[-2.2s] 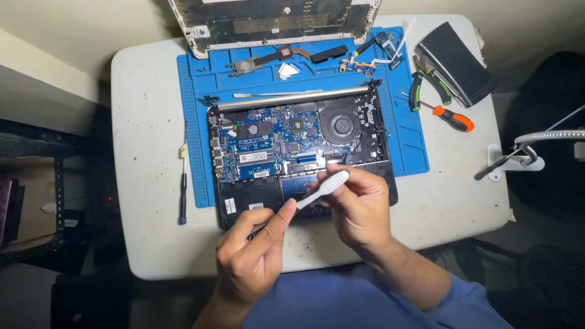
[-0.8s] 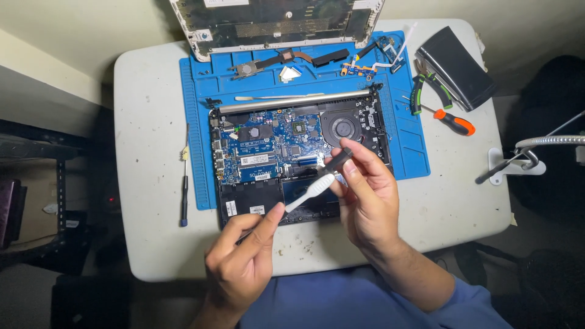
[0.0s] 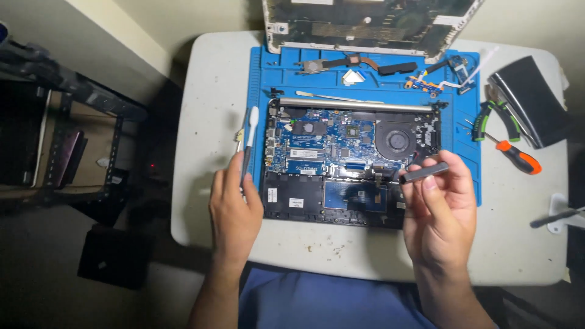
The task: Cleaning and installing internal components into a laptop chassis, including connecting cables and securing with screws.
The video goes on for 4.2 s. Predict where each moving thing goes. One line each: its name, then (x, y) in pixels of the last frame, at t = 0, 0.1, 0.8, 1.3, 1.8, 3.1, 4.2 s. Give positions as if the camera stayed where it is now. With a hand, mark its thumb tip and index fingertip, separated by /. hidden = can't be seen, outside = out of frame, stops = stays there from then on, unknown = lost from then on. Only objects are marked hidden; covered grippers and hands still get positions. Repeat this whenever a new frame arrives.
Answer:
white and gray toothbrush: (247, 155) (251, 162) (253, 176) stops
black laptop speaker module: (425, 173) (428, 174) (436, 170) (439, 161) (380, 116) (362, 116) (358, 116)
black laptop speaker module: (384, 174) (384, 174) (384, 174) (333, 185) (296, 115) (297, 108) (292, 109)
left hand: (246, 177)/(241, 153) (250, 181)/(245, 159) (346, 204)/(330, 170) (347, 192)/(338, 170) (305, 125)/(304, 106) (299, 115)/(303, 101) (293, 117)/(293, 110)
right hand: (426, 180)/(444, 156) (430, 180)/(447, 161) (438, 176)/(456, 160) (450, 165)/(456, 153) (385, 123)/(387, 110) (368, 113)/(368, 108) (368, 121)/(363, 123)

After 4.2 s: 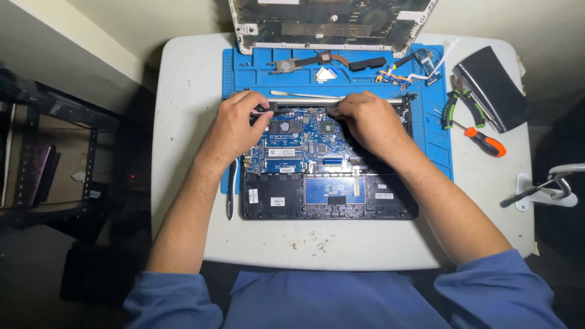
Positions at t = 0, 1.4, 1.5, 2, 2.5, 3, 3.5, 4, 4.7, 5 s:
left hand: (268, 115)/(267, 109) (253, 119)/(258, 114) (253, 118)/(260, 111) (253, 120)/(258, 116) (254, 117)/(259, 116) (255, 118)/(260, 114) (251, 120)/(260, 117) (226, 122)/(249, 111) (246, 136)/(250, 128) (251, 143)/(257, 138)
right hand: (341, 115)/(337, 117) (295, 115)/(291, 111) (295, 115)/(293, 111) (290, 118)/(287, 113) (289, 120)/(287, 116) (282, 116)/(283, 112) (284, 113)/(284, 111) (282, 107)/(280, 102) (300, 149)/(300, 138) (298, 156)/(298, 144)

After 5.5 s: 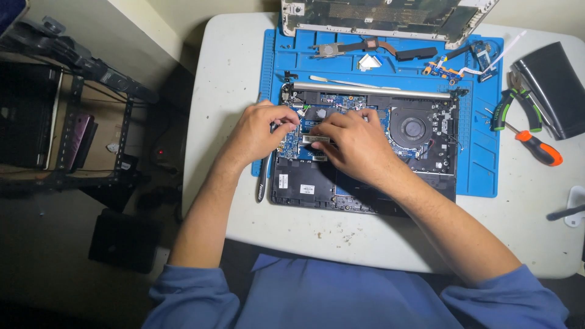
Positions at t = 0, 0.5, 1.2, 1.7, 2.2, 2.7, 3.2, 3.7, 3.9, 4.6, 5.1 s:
copper and black heat pipe heatsink: (374, 44) (374, 44) (374, 44) (374, 44) (374, 44) (374, 44) (374, 44) (374, 44) (374, 44) (377, 44) (385, 33)
left hand: (291, 124)/(298, 124) (290, 125)/(293, 124) (288, 125)/(293, 123) (289, 127)/(293, 124) (288, 127)/(293, 125) (289, 128)/(291, 125) (288, 128)/(292, 124) (286, 134)/(287, 128) (259, 153)/(259, 142) (242, 154)/(245, 155) (245, 158)/(247, 160)
right hand: (316, 145)/(316, 135) (307, 140)/(305, 129) (308, 136)/(304, 128) (310, 136)/(306, 129) (309, 131)/(304, 127) (304, 130)/(301, 126) (304, 131)/(300, 128) (329, 102)/(332, 104) (418, 43)/(426, 55) (408, 59)/(409, 51) (426, 55)/(427, 43)

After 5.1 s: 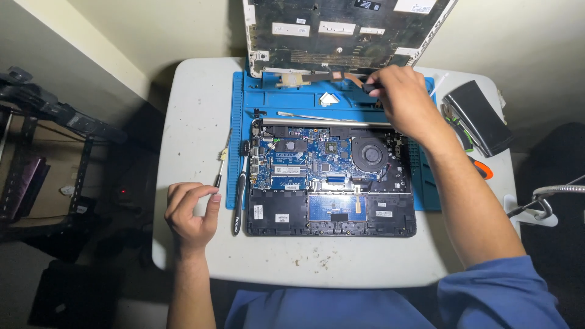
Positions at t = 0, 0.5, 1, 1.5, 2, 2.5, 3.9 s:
copper and black heat pipe heatsink: (336, 76) (362, 136) (362, 153) (342, 160) (332, 160) (322, 152) (318, 144)
left hand: (216, 193)/(218, 194) (225, 183)/(229, 186) (289, 146)/(289, 139) (303, 172)/(306, 155) (294, 170)/(296, 164) (281, 161)/(283, 157) (276, 149)/(281, 148)
right hand: (372, 94)/(372, 84) (407, 122)/(402, 114) (422, 137)/(407, 128) (389, 144)/(382, 136) (375, 146)/(373, 135) (374, 140)/(373, 133) (374, 131)/(373, 127)

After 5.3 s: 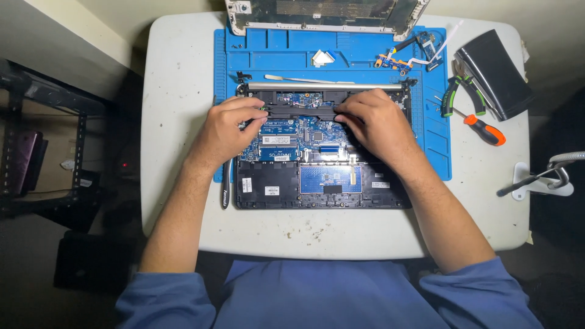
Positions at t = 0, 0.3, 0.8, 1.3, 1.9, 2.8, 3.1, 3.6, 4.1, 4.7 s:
copper and black heat pipe heatsink: (311, 111) (309, 111) (310, 112) (286, 111) (279, 108) (277, 111) stops
left hand: (261, 118)/(267, 115) (261, 119)/(267, 116) (261, 118)/(265, 116) (261, 117)/(266, 114) (255, 118)/(254, 109) (254, 104)/(258, 109) (256, 108)/(258, 108) (256, 107)/(257, 110) (263, 104)/(256, 107) (263, 104)/(252, 106)
right hand: (336, 116)/(337, 110) (336, 115)/(336, 110) (337, 113)/(337, 106) (291, 125)/(290, 101) (288, 122)/(280, 99) (286, 123)/(279, 109) (288, 123)/(281, 108) (289, 123)/(280, 108) (283, 122)/(276, 112) (283, 122)/(277, 113)

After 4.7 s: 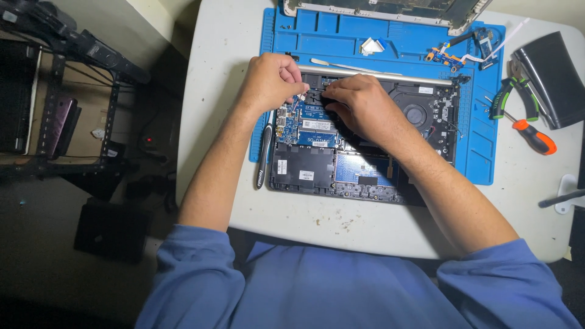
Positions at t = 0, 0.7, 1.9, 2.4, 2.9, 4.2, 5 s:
copper and black heat pipe heatsink: (321, 97) (318, 95) (317, 97) (315, 98) (306, 97) (324, 92) (319, 71)
left hand: (309, 87)/(299, 87) (292, 91)/(296, 88) (297, 93)/(298, 97) (289, 103)/(294, 99) (290, 105)/(292, 103) (292, 88)/(294, 90) (309, 74)/(313, 62)
right hand: (327, 106)/(323, 97) (327, 105)/(321, 96) (327, 106)/(320, 93) (312, 109)/(309, 88) (301, 111)/(298, 75) (328, 101)/(326, 85) (320, 79)/(320, 66)

